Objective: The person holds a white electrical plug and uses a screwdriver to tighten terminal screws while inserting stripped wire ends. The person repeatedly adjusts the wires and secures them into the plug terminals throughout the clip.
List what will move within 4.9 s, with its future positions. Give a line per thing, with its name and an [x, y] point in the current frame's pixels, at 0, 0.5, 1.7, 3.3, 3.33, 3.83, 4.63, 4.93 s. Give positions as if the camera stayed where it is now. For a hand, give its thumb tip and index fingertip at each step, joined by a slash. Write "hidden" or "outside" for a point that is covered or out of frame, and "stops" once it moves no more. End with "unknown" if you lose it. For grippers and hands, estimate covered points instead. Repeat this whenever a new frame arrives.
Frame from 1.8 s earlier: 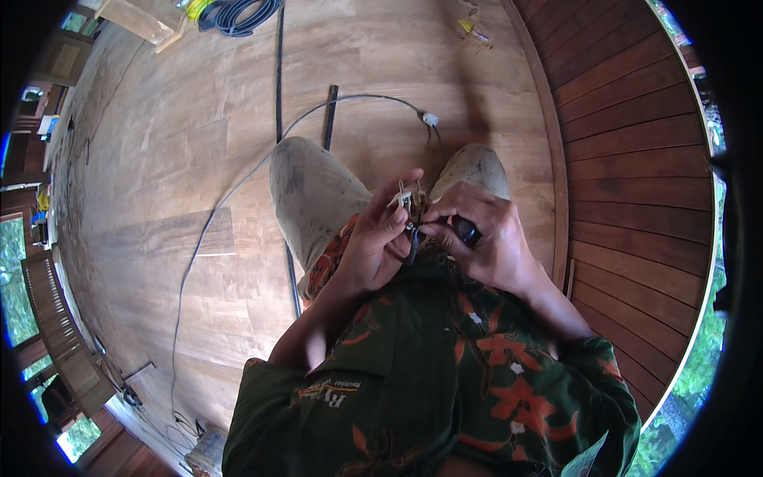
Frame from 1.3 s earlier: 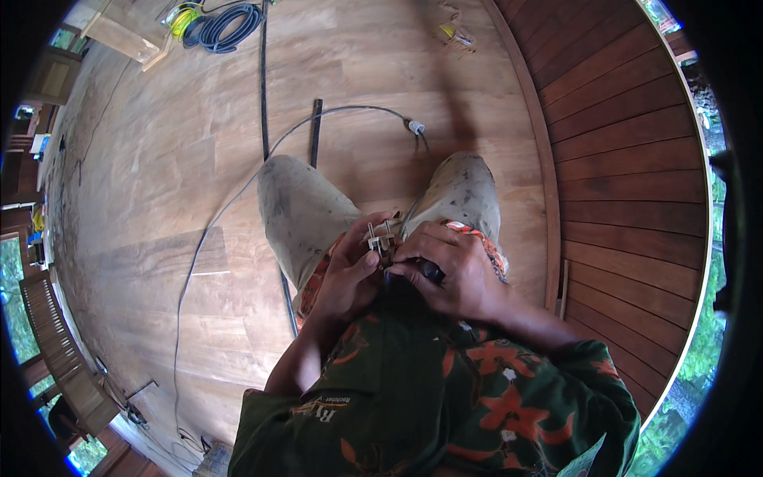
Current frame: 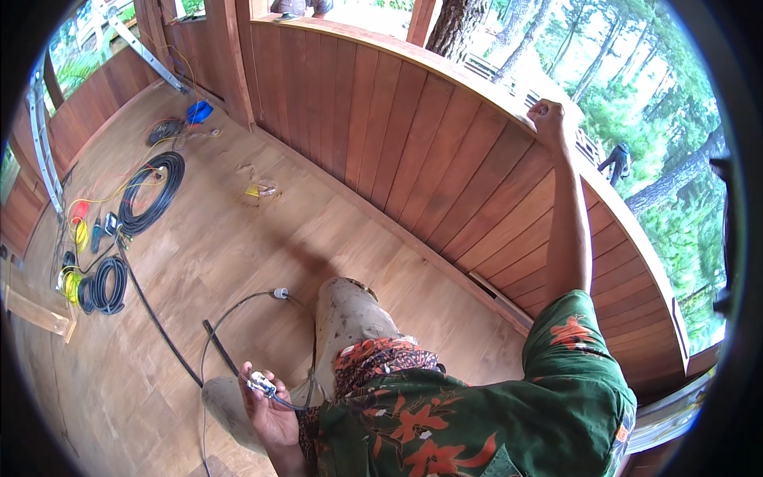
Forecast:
white electrical plug: [260, 383] [262, 387] [263, 363] [265, 384] [264, 384] [273, 382] [273, 395] [279, 400]
screwdriver with translucent purple handle: hidden hidden [308, 365] [327, 380] [327, 381] [321, 370] [329, 362] [334, 364]
grey cable with stripped wire ends: [286, 403] [285, 407] [292, 378] [285, 389] [285, 389] [297, 400] [302, 395] [304, 394]
left hand: [257, 392]/[243, 366] [257, 395]/[243, 369] [267, 370]/[246, 350] [268, 396]/[237, 369] [267, 396]/[236, 369] [271, 391]/[250, 367] [301, 400]/[259, 372] [309, 397]/[251, 380]
right hand: [529, 114]/[533, 114] [531, 120]/[537, 121] [294, 377]/[288, 365] [295, 396]/[298, 391] [294, 395]/[297, 389] [290, 390]/[290, 382] [307, 388]/[294, 373] [310, 386]/[308, 378]

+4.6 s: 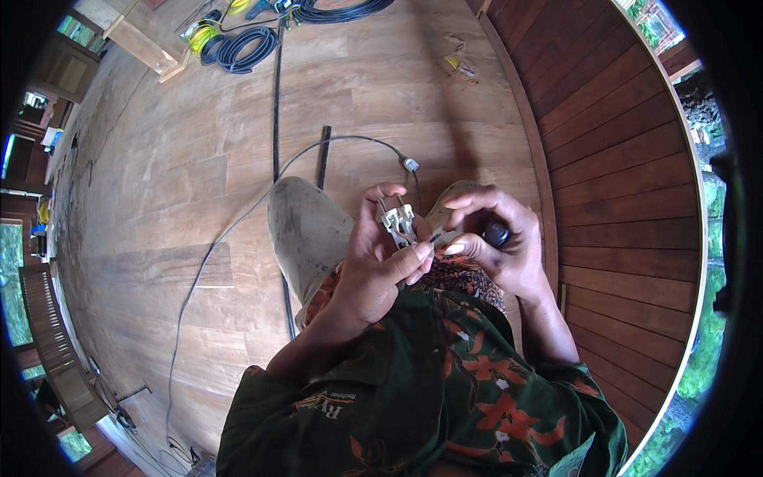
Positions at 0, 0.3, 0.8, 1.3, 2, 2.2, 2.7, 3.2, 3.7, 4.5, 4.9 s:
white electrical plug: [398, 222] [401, 231] [398, 229] [414, 229] [414, 229] [417, 230] [411, 231] [406, 231] [408, 233] [407, 243] [416, 242]
screwdriver with translucent purple handle: [495, 235] [491, 241] [501, 235] [485, 223] [500, 219] [500, 220] [485, 229] [499, 228] [494, 251] [495, 274] hidden
grey cable with stripped wire ends: [429, 244] [434, 245] [432, 246] [424, 252] [418, 255] [421, 257] [432, 256] [429, 255] [430, 256] hidden hidden
left hand: [427, 248]/[401, 188] [433, 252]/[391, 189] [430, 250]/[403, 194] [393, 219]/[428, 212] [392, 218]/[423, 214] [396, 219]/[427, 212] [423, 239]/[421, 210] [426, 243]/[418, 218] [430, 241]/[427, 225] [433, 251]/[425, 238] [431, 251]/[432, 236]
right hand: [446, 242]/[448, 218] [446, 242]/[452, 233] [449, 243]/[455, 225] [445, 224]/[448, 228] [462, 210]/[457, 208] [460, 210]/[461, 216] [445, 232]/[448, 235] [456, 231]/[450, 218] [454, 247]/[450, 238] [470, 264]/[454, 258] [466, 264]/[454, 256]

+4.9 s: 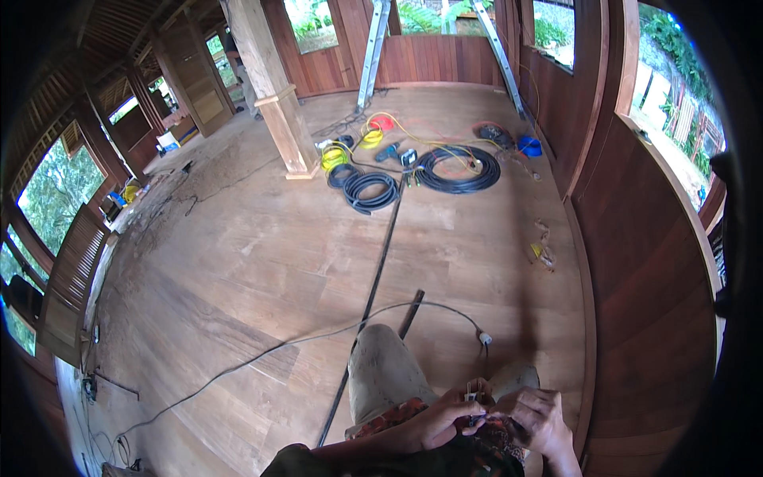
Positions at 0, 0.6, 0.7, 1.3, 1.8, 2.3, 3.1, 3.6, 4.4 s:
white electrical plug: [473, 399] [471, 397] [472, 397] [465, 397] [463, 402] [464, 405] [453, 420] [451, 409] [452, 410]
screwdriver with translucent purple handle: hidden hidden hidden [525, 431] [541, 415] [534, 413] [521, 412] [532, 410] [519, 420]
grey cable with stripped wire ends: hidden hidden hidden [493, 406] [494, 411] [492, 417] [485, 420] [484, 408] [485, 404]
left hand: [482, 407]/[486, 398] [482, 406]/[488, 398] [483, 406]/[488, 400] [485, 406]/[486, 399] [487, 412]/[483, 405] [485, 419]/[482, 412] [477, 422]/[474, 414] [476, 411]/[472, 400] [478, 409]/[475, 393]
right hand: [504, 421]/[498, 413] [502, 420]/[501, 411] [504, 417]/[506, 410] [499, 411]/[508, 406] [511, 407]/[513, 398] [503, 414]/[500, 410] [493, 415]/[488, 420] [502, 405]/[503, 397] [493, 409]/[502, 402]

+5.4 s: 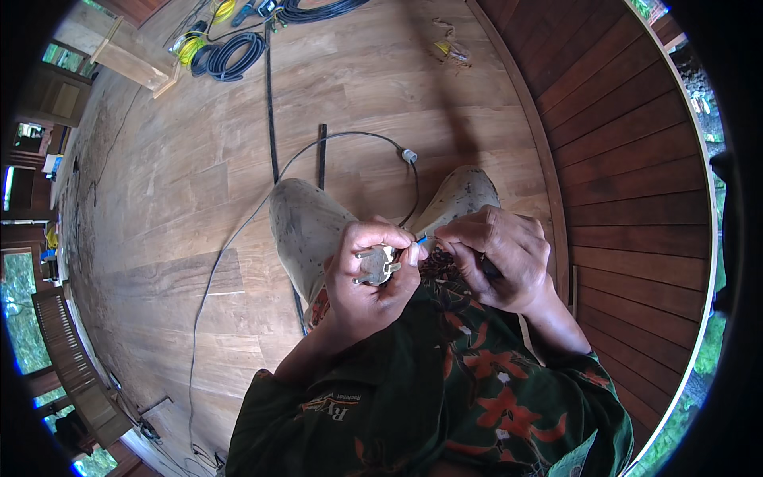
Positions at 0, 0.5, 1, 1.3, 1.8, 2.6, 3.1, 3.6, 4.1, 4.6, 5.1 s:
white electrical plug: [377, 265] [385, 264] [391, 255] [393, 254] [403, 260] [404, 222] [423, 226] [416, 218] [383, 219] [376, 196] [412, 165]
screwdriver with translucent purple handle: [488, 265] [488, 268] [491, 238] [492, 250] [480, 229] [494, 229] [511, 235] [492, 219] [450, 202] [486, 204] [513, 207]
grey cable with stripped wire ends: [421, 241] [427, 241] [434, 246] [436, 241] [433, 232] [446, 228] [460, 236] [448, 223] [440, 212] [432, 201] [424, 190]
left hand: [414, 249]/[397, 237] [422, 252]/[407, 242] [428, 252]/[411, 240] [432, 251]/[414, 237] [430, 251]/[417, 237] [436, 233]/[425, 218] [455, 240]/[445, 228] [439, 229]/[435, 211] [397, 224]/[395, 206] [401, 195]/[391, 181] [398, 141]/[434, 145]
right hand: [451, 239]/[452, 234] [452, 241]/[453, 225] [448, 238]/[450, 232] [448, 229]/[454, 226] [447, 223]/[449, 223] [452, 220]/[458, 217] [465, 230]/[471, 231] [453, 215]/[458, 214] [404, 200]/[410, 200] [405, 180]/[413, 181] [511, 166]/[504, 170]

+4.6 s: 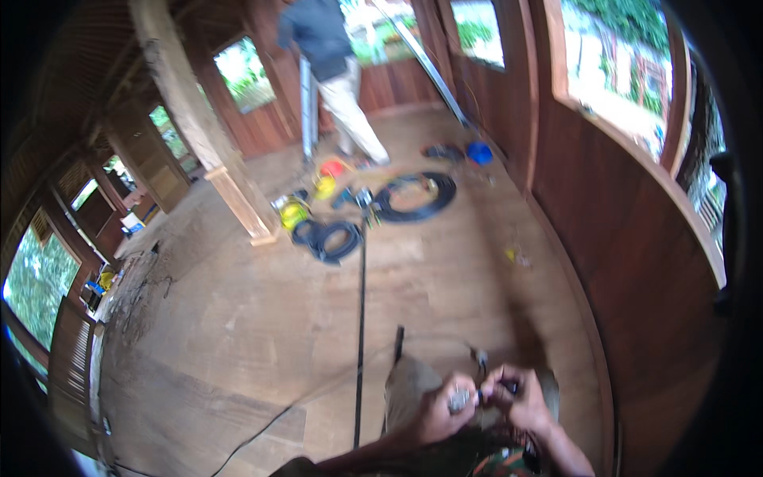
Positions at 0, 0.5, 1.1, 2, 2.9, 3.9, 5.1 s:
white electrical plug: [459, 398] [487, 379] [515, 399] [514, 414] [513, 416] [509, 416] [498, 379]
screwdriver with translucent purple handle: [534, 399] [554, 396] [600, 353] [580, 354] [569, 349] [565, 352] [529, 395]
grey cable with stripped wire ends: [497, 401] [493, 394] [509, 417] [505, 431] [504, 431] [501, 432] [508, 385]
left hand: [476, 397]/[470, 389] [481, 366]/[502, 363] [506, 384]/[527, 395] [507, 395]/[527, 412] [506, 398]/[525, 415] [506, 400]/[523, 415] [487, 377]/[507, 363]
right hand: [481, 388]/[486, 388] [554, 369]/[549, 371] [631, 344]/[636, 300] [618, 320]/[617, 283] [601, 314]/[600, 283] [586, 319]/[587, 290] [506, 394]/[516, 384]

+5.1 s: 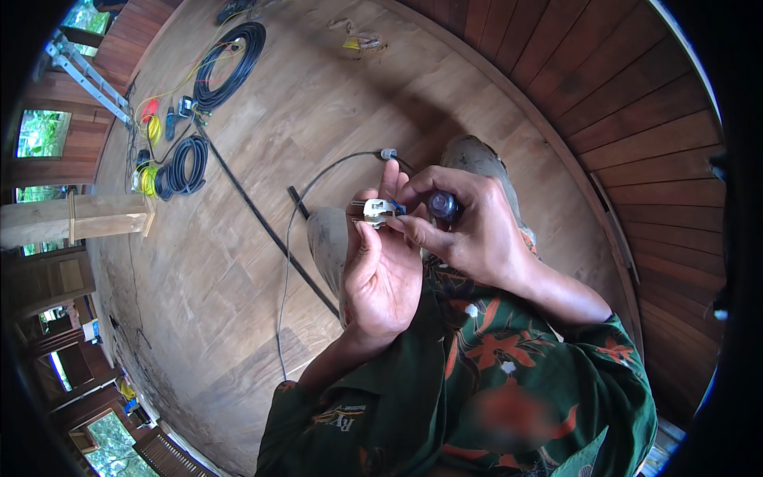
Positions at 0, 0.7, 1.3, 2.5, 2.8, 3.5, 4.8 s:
white electrical plug: [378, 211] [383, 212] [377, 215] [394, 223] [398, 222] [404, 223] [410, 223]
screwdriver with translucent purple handle: [444, 207] [469, 222] [471, 236] [478, 241] [478, 243] [480, 227] [479, 216]
grey cable with stripped wire ends: [399, 211] [399, 221] [405, 213] [416, 220] [419, 221] [428, 217] [431, 220]
left hand: [359, 219]/[377, 181] [365, 231]/[378, 190] [365, 237]/[359, 193] [375, 241]/[378, 201] [379, 240]/[380, 202] [393, 241]/[385, 202] [393, 235]/[394, 197]
right hand: [406, 224]/[413, 201] [417, 226]/[414, 206] [439, 227]/[426, 201] [467, 237]/[435, 210] [476, 235]/[440, 211] [471, 223]/[453, 200] [461, 224]/[451, 203]

